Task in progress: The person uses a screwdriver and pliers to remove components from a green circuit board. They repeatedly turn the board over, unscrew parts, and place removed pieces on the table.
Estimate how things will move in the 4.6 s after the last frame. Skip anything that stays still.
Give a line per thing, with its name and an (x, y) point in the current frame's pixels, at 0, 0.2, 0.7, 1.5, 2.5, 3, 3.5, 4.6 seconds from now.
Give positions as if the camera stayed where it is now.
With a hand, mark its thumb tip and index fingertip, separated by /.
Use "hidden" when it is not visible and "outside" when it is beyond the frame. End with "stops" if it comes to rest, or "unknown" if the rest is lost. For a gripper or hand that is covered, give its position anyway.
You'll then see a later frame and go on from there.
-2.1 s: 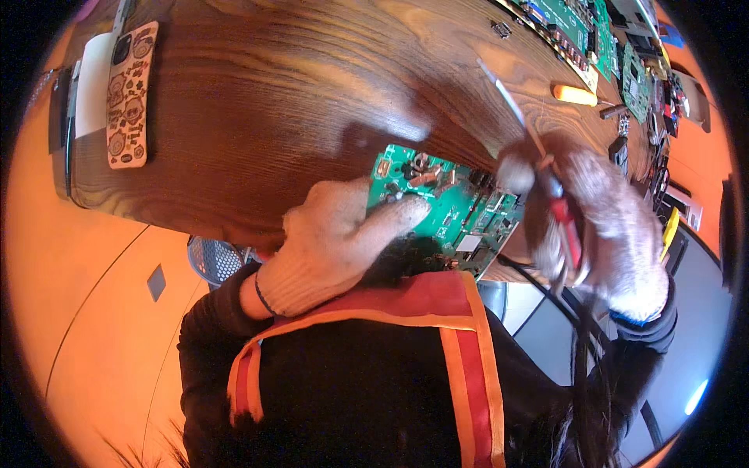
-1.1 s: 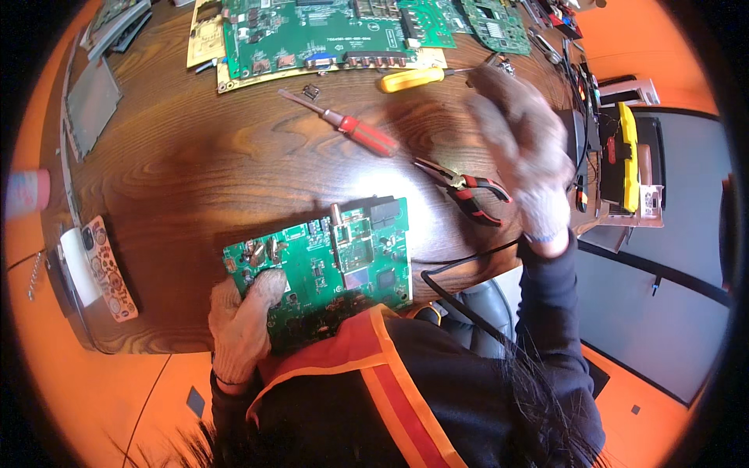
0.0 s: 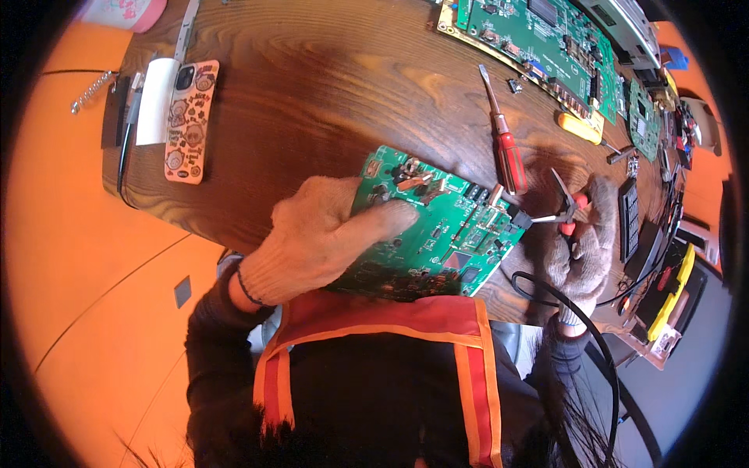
green circuit board: (424, 236) (428, 237) (423, 238) (414, 232) (387, 235) (411, 228) (408, 234) (419, 232)
red and black needle-nose pliers: (571, 213) (560, 186) (509, 180) (502, 159) (541, 201) (564, 175) (507, 197) (548, 171)
left hand: (405, 217)/(405, 218) (413, 223)/(412, 211) (409, 221)/(407, 210) (408, 212)/(397, 211) (392, 196)/(379, 190) (395, 181)/(389, 186) (404, 205)/(389, 210) (400, 209)/(397, 216)
right hand: (557, 228)/(569, 201) (560, 205)/(578, 190) (540, 169)/(529, 116) (524, 154)/(510, 99) (579, 215)/(560, 175) (589, 163)/(588, 116) (547, 181)/(533, 139) (538, 224)/(542, 198)

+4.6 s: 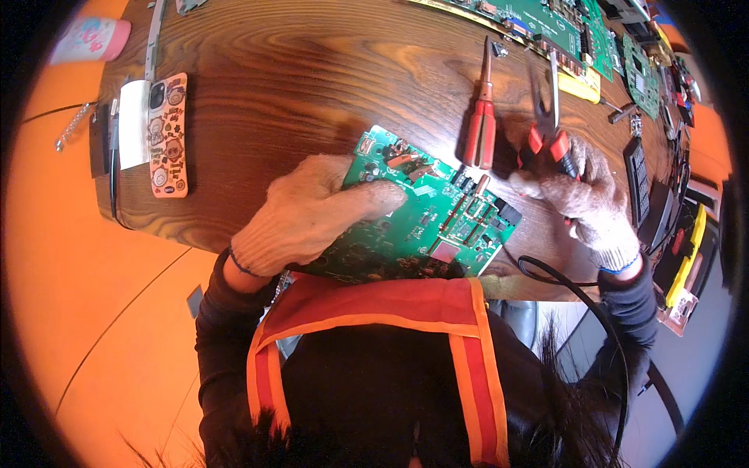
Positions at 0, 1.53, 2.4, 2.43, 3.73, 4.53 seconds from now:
green circuit board: (414, 215) (415, 221) (417, 228) (418, 230) (419, 231) (422, 235)
red and black needle-nose pliers: (547, 136) (506, 150) (526, 189) (526, 186) (528, 140) (509, 167)
left hand: (390, 194)/(391, 201) (395, 205)/(396, 209) (400, 227)/(371, 235) (399, 228)/(367, 236) (408, 240)/(395, 229) (404, 246)/(382, 235)
right hand: (543, 194)/(544, 165) (547, 137)/(531, 92) (525, 189)/(545, 151) (528, 186)/(547, 143) (553, 84)/(492, 57) (578, 126)/(517, 98)

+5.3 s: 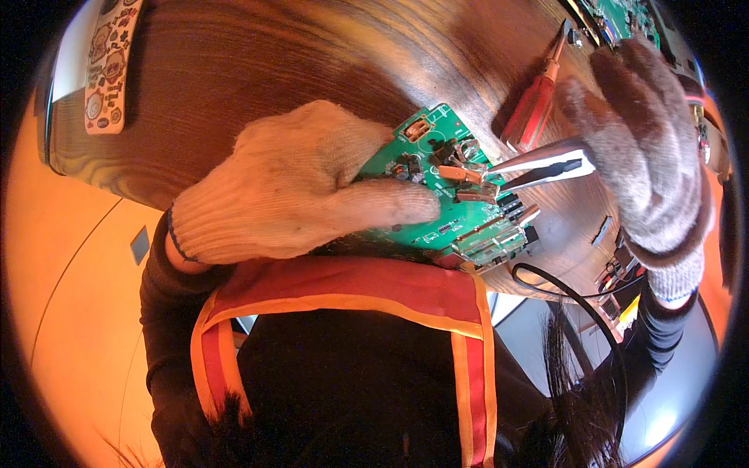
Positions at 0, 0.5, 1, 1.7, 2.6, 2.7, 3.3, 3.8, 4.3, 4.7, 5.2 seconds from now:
green circuit board: (435, 208) (432, 206) (430, 200) (436, 209) (402, 127) (402, 127) (402, 127) (428, 185) (438, 185) outside hidden
red and black needle-nose pliers: (568, 161) (544, 156) (540, 154) (520, 153) (640, 190) (618, 168) (622, 197) (545, 214) (586, 212) (692, 233) (627, 228)
left hand: (414, 214)/(385, 198) (410, 213)/(387, 193) (412, 205)/(402, 185) (408, 198)/(399, 180) (490, 253)/(559, 151) (505, 263)/(554, 203) (440, 238)/(455, 168) (340, 128)/(324, 56) (396, 125)/(389, 133) unknown
right hand: (619, 126)/(581, 75) (596, 141)/(565, 88) (568, 127)/(545, 74) (572, 123)/(522, 76) (639, 173)/(640, 84) (642, 185)/(618, 99) (567, 254)/(554, 195) (511, 262)/(525, 238) (576, 266)/(571, 218) (661, 283)/(693, 199) (556, 327)/(581, 302)

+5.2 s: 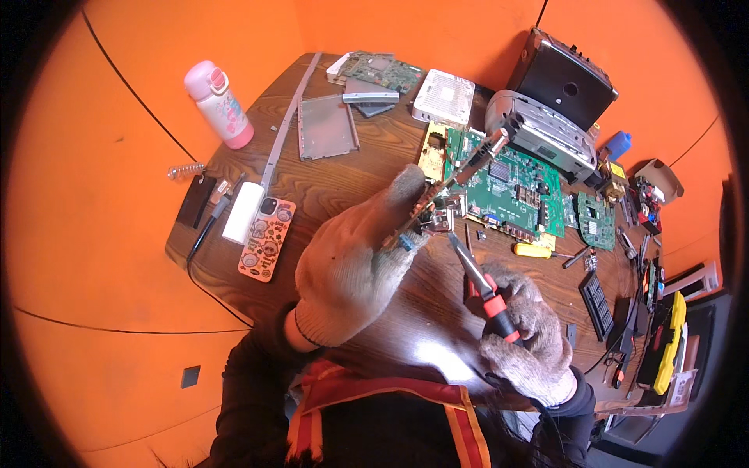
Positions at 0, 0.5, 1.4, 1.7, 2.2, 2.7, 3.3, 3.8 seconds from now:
green circuit board: (451, 187) (447, 189) (449, 217) (457, 231) (447, 229) (460, 249) (502, 256) (433, 241)
red and black needle-nose pliers: (489, 295) (488, 276) (476, 291) (480, 303) (465, 328) (449, 337) (461, 305) (469, 318)
small metal connector: hidden (449, 242) (460, 258) (471, 265) (459, 280) (432, 271) (447, 250) (450, 250)
left hand: (410, 226)/(405, 178) (404, 239)/(399, 184) (432, 262)/(419, 209) (438, 275)/(428, 220) (423, 285)/(422, 227) (409, 291)/(416, 265) (439, 275)/(438, 269) (399, 277)/(398, 244)
right hand: (478, 349)/(497, 342) (473, 316)/(493, 281) (455, 319)/(477, 291) (464, 325)/(480, 285) (440, 388)/(439, 350) (473, 378)/(435, 350) (517, 338)/(472, 342) (457, 371)/(455, 338)

